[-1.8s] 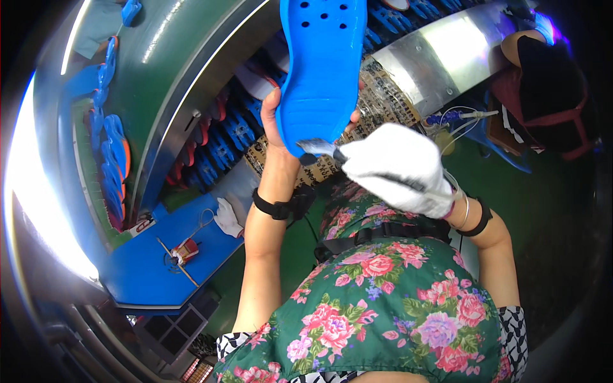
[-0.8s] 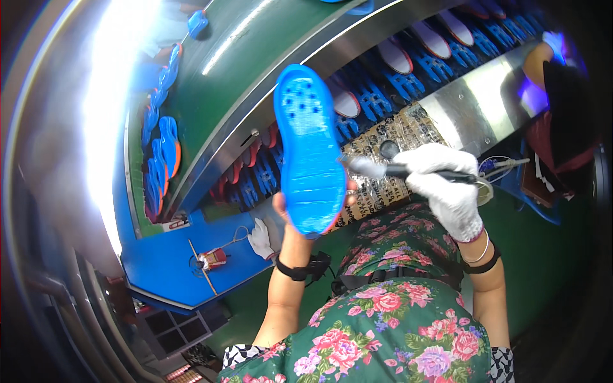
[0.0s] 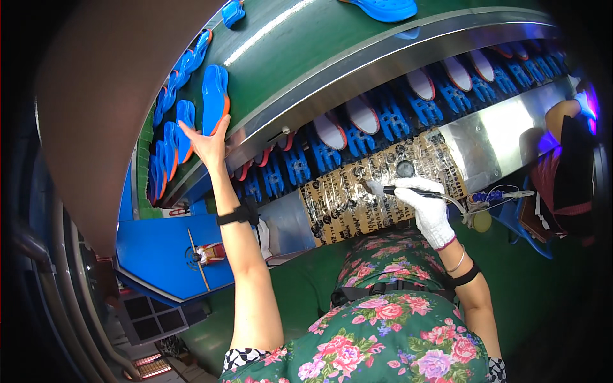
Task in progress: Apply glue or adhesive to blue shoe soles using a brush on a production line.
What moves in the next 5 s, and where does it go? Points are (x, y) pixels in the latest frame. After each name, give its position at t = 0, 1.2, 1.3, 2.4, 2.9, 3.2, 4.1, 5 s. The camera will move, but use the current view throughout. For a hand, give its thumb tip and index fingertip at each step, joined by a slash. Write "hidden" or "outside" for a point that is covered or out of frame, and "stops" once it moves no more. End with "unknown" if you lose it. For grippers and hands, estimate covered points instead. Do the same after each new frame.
glue brush with black handle: (393, 191) (432, 191) (434, 186) (417, 135) (414, 137) (420, 144) (404, 182) (413, 189)
blue shoe sole with orange edge: (381, 8) (350, 26) (318, 81) (389, 172) (385, 177) (379, 176) (385, 155) (369, 148)
left hand: (226, 116)/(182, 122) (325, 48)/(310, 43) (316, 133)/(281, 105) (344, 161)/(378, 144) (345, 171)/(379, 153) (334, 168)/(371, 149) (334, 155)/(401, 150) (315, 152)/(399, 146)
right hand: (400, 194)/(398, 182) (437, 195)/(436, 185) (442, 190)/(441, 180) (424, 164)/(426, 148) (421, 175)/(418, 154) (426, 184)/(423, 161) (416, 214)/(407, 198) (420, 217)/(421, 208)

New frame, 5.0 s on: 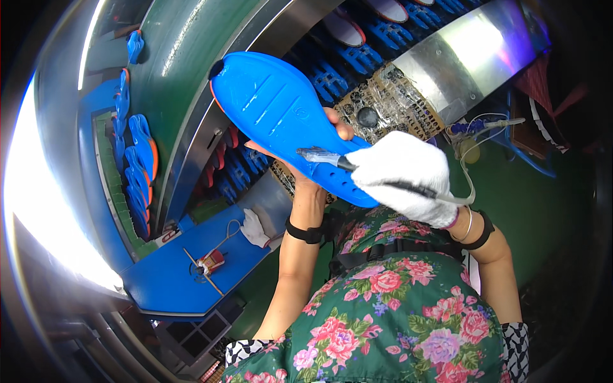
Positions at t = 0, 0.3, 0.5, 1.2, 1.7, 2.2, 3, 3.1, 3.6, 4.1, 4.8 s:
glue brush with black handle: (347, 164) (348, 173) (343, 192) (351, 213) (349, 198) (361, 190) (366, 154) (366, 142) (327, 89) (328, 138) (330, 162)
blue shoe sole with orange edge: (291, 129) (287, 128) (285, 123) (297, 123) (332, 123) (333, 126) (340, 129) (338, 124) (345, 127) (333, 121) (297, 103)
left hand: (244, 151)/(326, 112) (243, 149)/(316, 109) (239, 148)/(314, 108) (237, 126)/(311, 86) (262, 97)/(352, 87) (286, 99)/(348, 99) (290, 158)/(345, 125) (295, 154)/(354, 114) (323, 155)/(361, 121) (311, 148)/(358, 115) (274, 133)/(342, 88)
right hand: (366, 190)/(360, 184) (364, 198)/(359, 194) (362, 210)/(353, 204) (370, 220)/(363, 213) (368, 224)/(356, 220) (374, 194)/(367, 182) (382, 169)/(379, 159) (383, 163)/(379, 151) (358, 146)/(329, 126) (359, 174)/(336, 158) (348, 186)/(331, 175)

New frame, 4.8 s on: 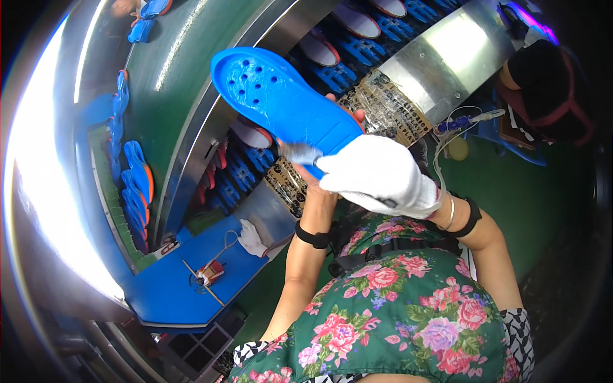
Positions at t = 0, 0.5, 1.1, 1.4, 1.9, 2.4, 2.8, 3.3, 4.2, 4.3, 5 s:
glue brush with black handle: (323, 163) (332, 151) (339, 170) (343, 179) (346, 180) (346, 206) (346, 171) (339, 135) (371, 131) (377, 130) (394, 120)
blue shoe sole with orange edge: (289, 113) (280, 117) (291, 111) (298, 112) (325, 112) (330, 111) (319, 114) (228, 170) (136, 154) stops
blue shoe sole with orange edge: hidden hidden hidden hidden hidden hidden hidden hidden outside outside (295, 134)
left hand: (269, 142)/(329, 97) (255, 139)/(309, 93) (257, 135)/(325, 94) (256, 129)/(330, 96) (272, 116)/(338, 99) (282, 112)/(341, 98) (273, 127)/(327, 103) (212, 230)/(251, 143) outside outside (292, 139)/(282, 120)
right hand: (340, 184)/(324, 174) (350, 181)/(340, 173) (355, 194)/(348, 189) (359, 197)/(354, 191) (367, 202)/(353, 196) (367, 216)/(354, 213) (361, 185)/(357, 176) (354, 149)/(347, 137) (381, 134)/(376, 123) (387, 133)/(383, 122) (408, 122)/(392, 110)

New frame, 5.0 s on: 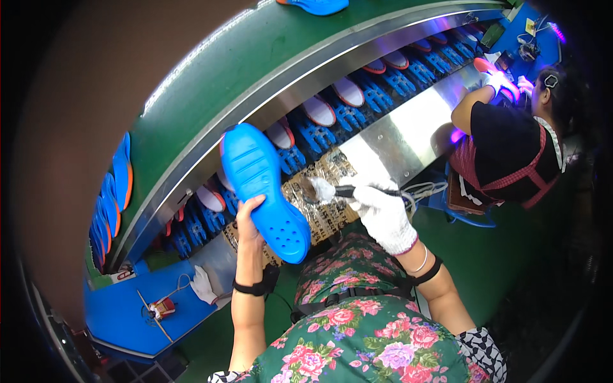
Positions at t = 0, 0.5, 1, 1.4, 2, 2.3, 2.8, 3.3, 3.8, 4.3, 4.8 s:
glue brush with black handle: (346, 191) (296, 190) (272, 206) (271, 221) (282, 229) (288, 228) (297, 230) (293, 246) (308, 236) (303, 251) (301, 265)
blue shoe sole with orange edge: (263, 193) (301, 207) (294, 197) (288, 196) (278, 200) (273, 200) (261, 203) (249, 197) (248, 198) (267, 189) (291, 196)
left hand: (260, 198)/(254, 180) (257, 203)/(294, 177) (258, 214)/(293, 185) (257, 217)/(292, 187) (241, 220)/(281, 186) (234, 220)/(292, 194) (223, 223)/(290, 202) (215, 219)/(271, 198) (216, 211)/(263, 190) (216, 184)/(285, 173) (242, 169)/(305, 174)
right hand: (357, 194)/(345, 183) (315, 211)/(306, 196) (302, 226)/(289, 215) (293, 237)/(277, 229) (302, 248)/(287, 242) (305, 250)/(294, 244) (311, 248)/(306, 242) (307, 258)/(305, 256) (319, 253)/(317, 248) (315, 271)/(306, 263) (320, 273)/(304, 270)

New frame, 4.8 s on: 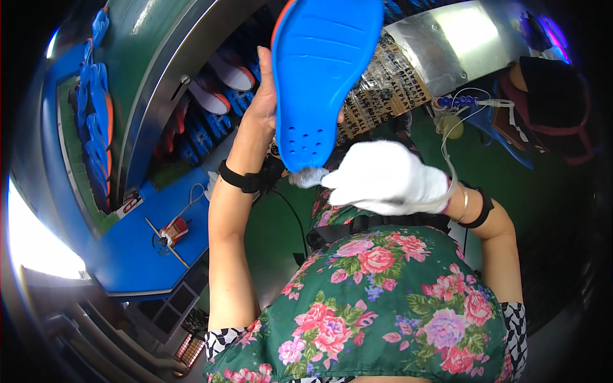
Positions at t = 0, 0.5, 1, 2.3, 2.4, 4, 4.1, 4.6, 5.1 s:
glue brush with black handle: (329, 179) (366, 95) (366, 105) (318, 86) (319, 92) (347, 121) (350, 107) (354, 137) (357, 162)
blue shoe sole with orange edge: (314, 81) (321, 88) (334, 100) (308, 65) (306, 67) (276, 42) (279, 40) (307, 40) (351, 45)
left hand: (242, 51)/(334, 54) (282, 71)/(338, 65) (301, 95)/(338, 85) (292, 93)/(344, 64) (291, 91)/(347, 60) (231, 69)/(320, 17) (230, 69)/(322, 16) (249, 50)/(345, 25) (290, 37)/(365, 47)
right hand: (353, 191)/(332, 187) (381, 113)/(377, 98) (381, 123)/(377, 117) (356, 121)/(338, 96) (355, 127)/(338, 103) (368, 141)/(361, 128) (369, 130)/(363, 116) (370, 167)/(357, 162) (375, 191)/(365, 182)

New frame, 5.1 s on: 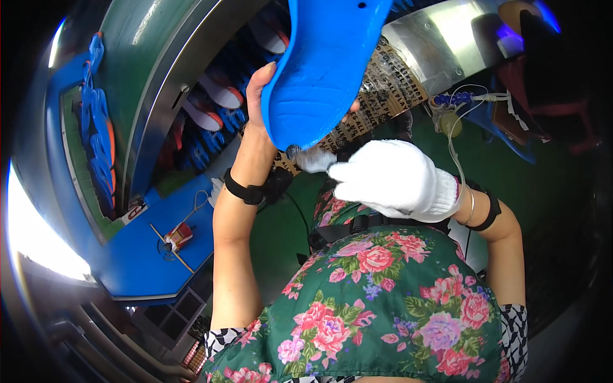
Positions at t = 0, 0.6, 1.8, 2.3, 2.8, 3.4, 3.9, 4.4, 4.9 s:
glue brush with black handle: (335, 169) (336, 150) (348, 124) (330, 116) (362, 89) (400, 84) (394, 71) (310, 48) (312, 51)
blue shoe sole with orange edge: (328, 56) (306, 47) (185, 93) (101, 104) stops
blue shoe sole with orange edge: hidden hidden hidden hidden hidden hidden (270, 69) (312, 92) (317, 101)
left hand: (263, 56)/(343, 54) (250, 58)/(333, 42) (151, 161)/(199, 66) (116, 147)/(136, 108) outside outside (274, 84)/(289, 66) (252, 97)/(308, 56) (256, 107)/(304, 67)
right hand: (355, 196)/(342, 188) (354, 160)/(352, 152) (368, 134)/(356, 108) (342, 118)/(335, 106) (375, 92)/(369, 81) (413, 88)/(409, 78) (421, 82)/(414, 57) (350, 90)/(333, 61) (349, 104)/(325, 72)

